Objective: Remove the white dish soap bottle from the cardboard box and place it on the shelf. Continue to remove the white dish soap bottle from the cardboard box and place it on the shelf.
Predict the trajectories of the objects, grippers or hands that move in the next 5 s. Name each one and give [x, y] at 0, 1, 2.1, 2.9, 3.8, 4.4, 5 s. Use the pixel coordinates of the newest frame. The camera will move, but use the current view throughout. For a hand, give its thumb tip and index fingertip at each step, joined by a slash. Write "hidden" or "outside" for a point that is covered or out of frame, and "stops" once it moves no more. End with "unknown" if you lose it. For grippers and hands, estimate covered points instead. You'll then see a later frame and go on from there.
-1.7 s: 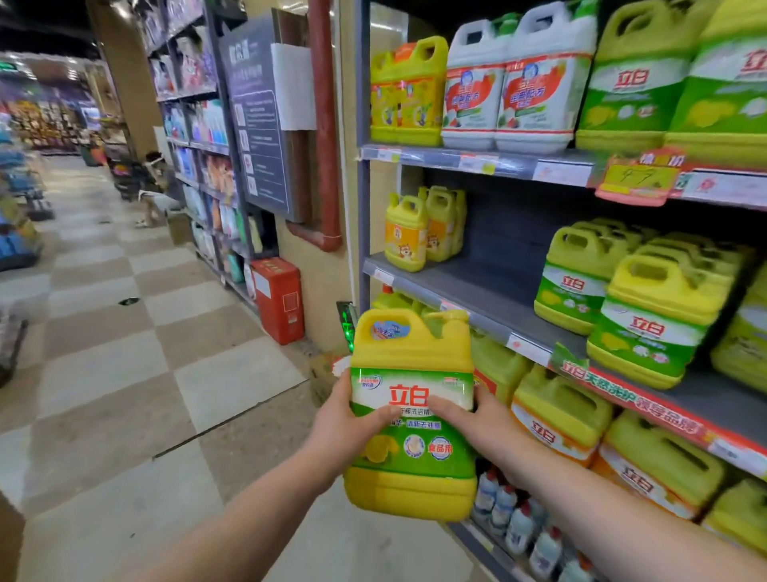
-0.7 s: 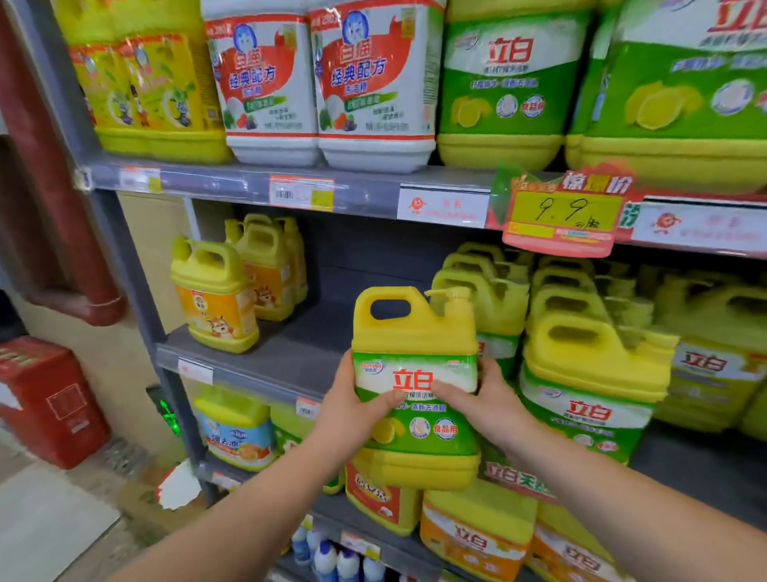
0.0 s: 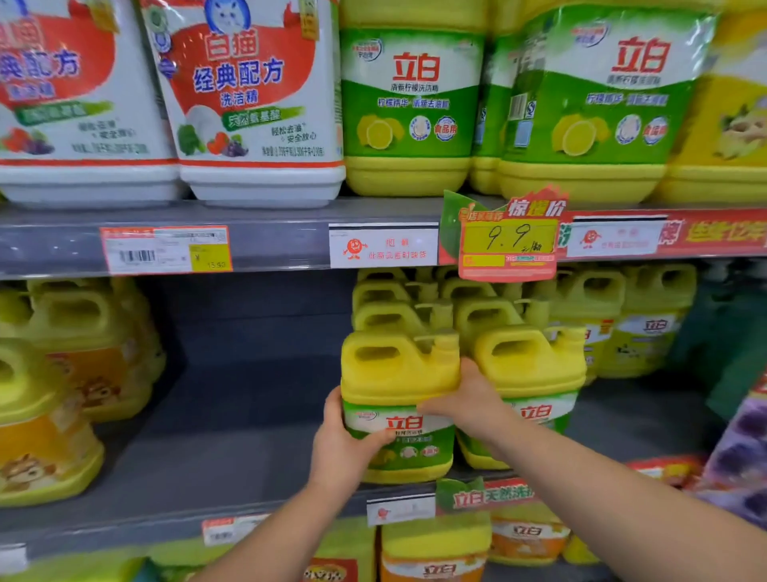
yellow dish soap jug with green label: [399, 408] [417, 405] [410, 405] [433, 422] hidden hidden hidden
left hand: [392, 431]/[353, 384] [406, 431]/[366, 377] [396, 435]/[360, 384] [449, 498]/[424, 419] unknown
right hand: [414, 407]/[442, 365] [457, 401]/[420, 323] [497, 387]/[477, 316] [576, 470]/[550, 387] unknown

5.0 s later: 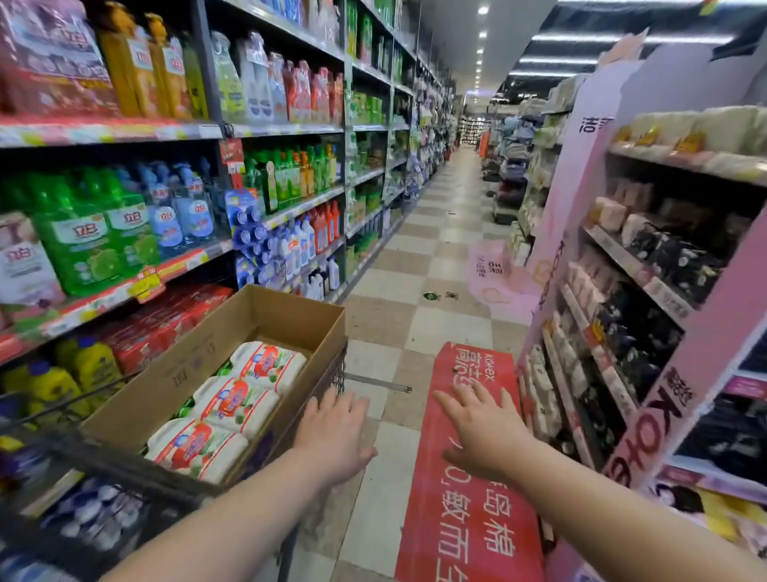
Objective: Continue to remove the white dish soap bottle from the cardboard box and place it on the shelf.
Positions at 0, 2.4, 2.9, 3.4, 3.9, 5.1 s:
white dish soap bottle with green pump: [266, 365] [266, 364] [272, 376] [276, 372] [262, 338] [204, 408]
left hand: [378, 441]/[366, 391] [262, 352]/[232, 360] [264, 360]/[228, 375] [267, 361]/[234, 371] [259, 322]/[245, 336] [225, 366]/[191, 399]
right hand: [437, 443]/[432, 380] [269, 345]/[264, 340] [267, 360]/[273, 366] [270, 354]/[272, 355] [261, 311]/[259, 322] [226, 355]/[170, 400]

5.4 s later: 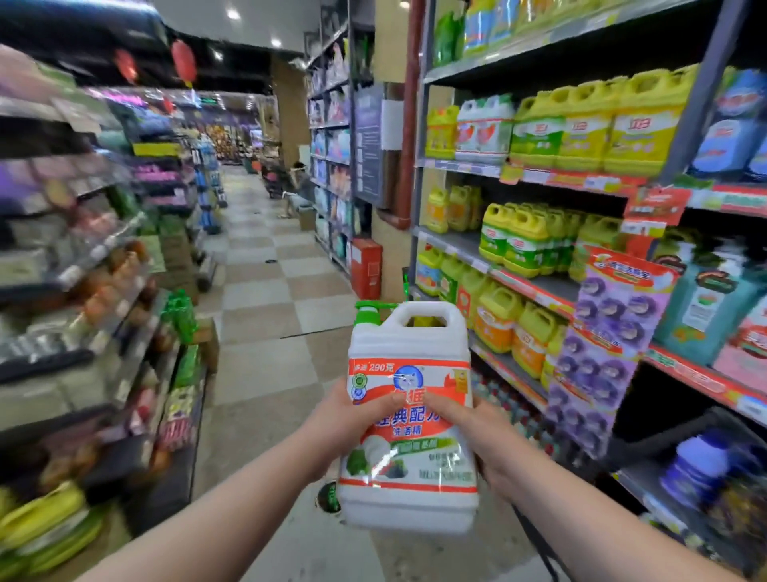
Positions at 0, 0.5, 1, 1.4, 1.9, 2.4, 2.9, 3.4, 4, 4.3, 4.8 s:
white dish soap bottle with green pump: [409, 418] [300, 340] [322, 270] [334, 242] [355, 226] [398, 210] [428, 202] [447, 200] [452, 201] stops
left hand: [407, 397]/[396, 387] [301, 330]/[297, 327] [322, 264]/[320, 266] [337, 239]/[337, 242] [363, 229]/[365, 232] [402, 214]/[406, 217] [435, 212]/[439, 213] [453, 216]/[459, 211] [457, 220]/[461, 212] stops
right hand: [419, 412]/[417, 398] [305, 331]/[313, 335] [326, 268]/[333, 274] [341, 246]/[349, 251] [366, 233]/[373, 238] [406, 218]/[412, 222] [436, 211]/[446, 218] [455, 219]/[465, 219] [457, 220]/[470, 220] stops

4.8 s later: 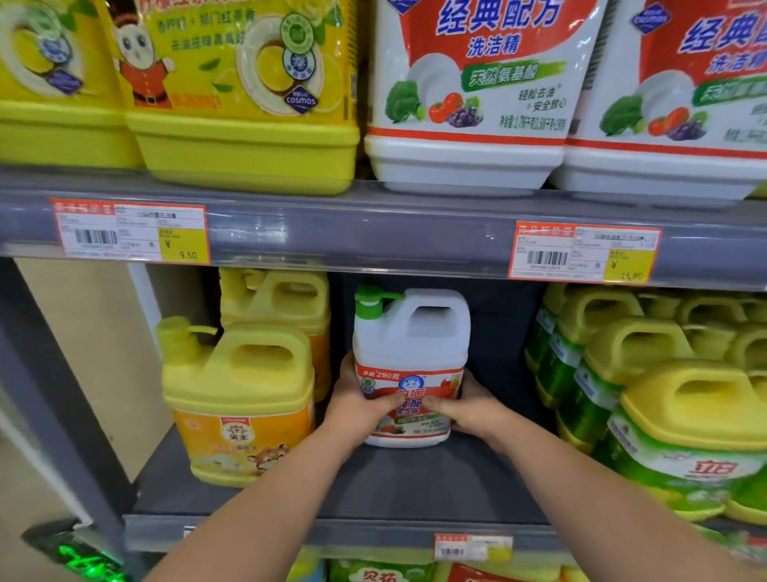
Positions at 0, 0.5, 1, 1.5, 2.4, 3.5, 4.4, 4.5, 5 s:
white dish soap bottle with green pump: [410, 366] [403, 373] [414, 422] hidden hidden hidden hidden hidden hidden
left hand: [405, 396]/[367, 355] [405, 418]/[364, 386] outside unknown
right hand: [413, 402]/[429, 368] [440, 418]/[463, 380] outside unknown

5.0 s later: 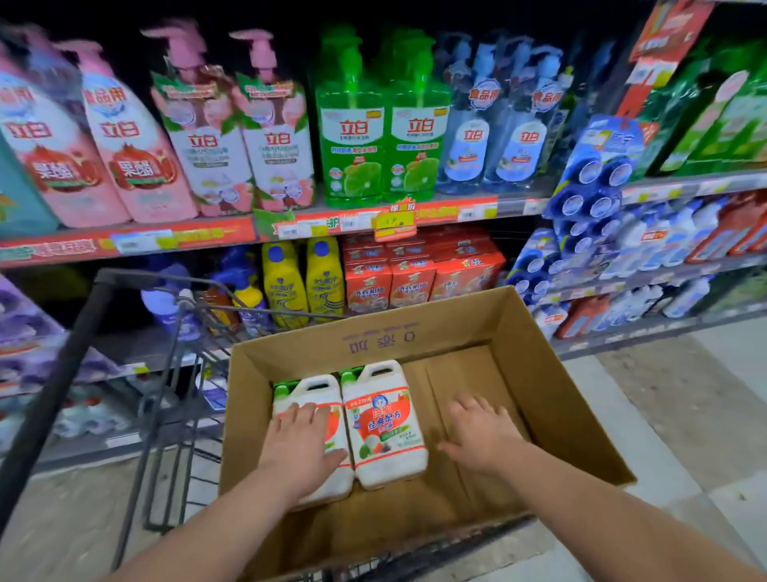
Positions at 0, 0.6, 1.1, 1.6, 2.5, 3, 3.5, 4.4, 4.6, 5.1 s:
white dish soap bottle with green pump: [383, 422] [383, 422] [382, 417] [393, 418] [408, 416] [391, 371] [271, 372] hidden hidden hidden
left hand: [346, 442]/[327, 397] [373, 427]/[350, 397] [389, 420]/[354, 398] [395, 419]/[350, 395] [408, 426]/[396, 417] [393, 383]/[376, 374] [271, 385]/[244, 382] unknown
right hand: [436, 439]/[444, 399] [413, 419]/[421, 391] [389, 419]/[396, 413] [401, 421]/[404, 418] [413, 413]/[411, 411] [401, 374]/[399, 360] [279, 370]/[270, 345] unknown

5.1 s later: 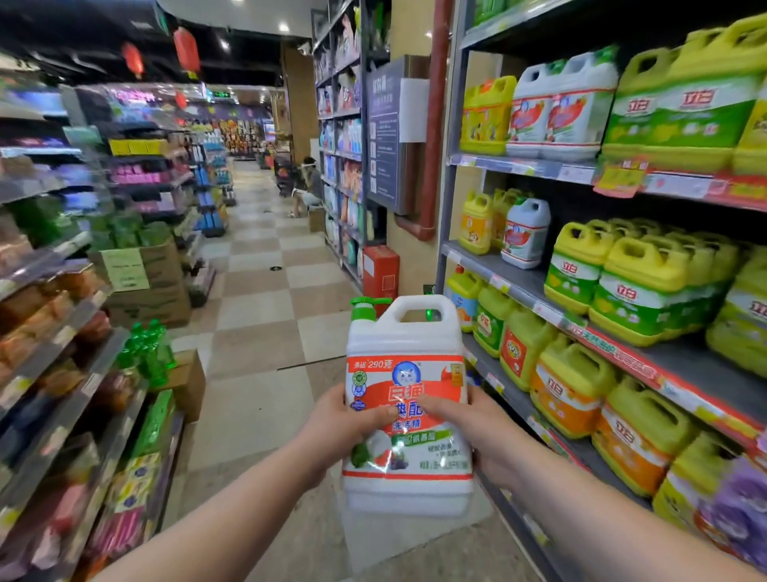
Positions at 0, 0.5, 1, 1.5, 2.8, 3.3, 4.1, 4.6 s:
white dish soap bottle with green pump: [407, 406] [406, 313] [421, 265] [470, 235] [500, 230] [500, 232] [488, 221] hidden
left hand: [399, 415]/[387, 397] [403, 313]/[397, 310] [421, 274]/[423, 272] [466, 244]/[467, 239] [492, 251]/[500, 239] [493, 251]/[501, 243] [474, 257]/[492, 240] [409, 335]/[447, 324]
right hand: [412, 407]/[420, 387] [410, 313]/[421, 312] [422, 265]/[440, 273] [473, 243]/[485, 242] [495, 247]/[522, 242] [497, 251]/[522, 246] [489, 264]/[513, 249] [397, 347]/[425, 346]

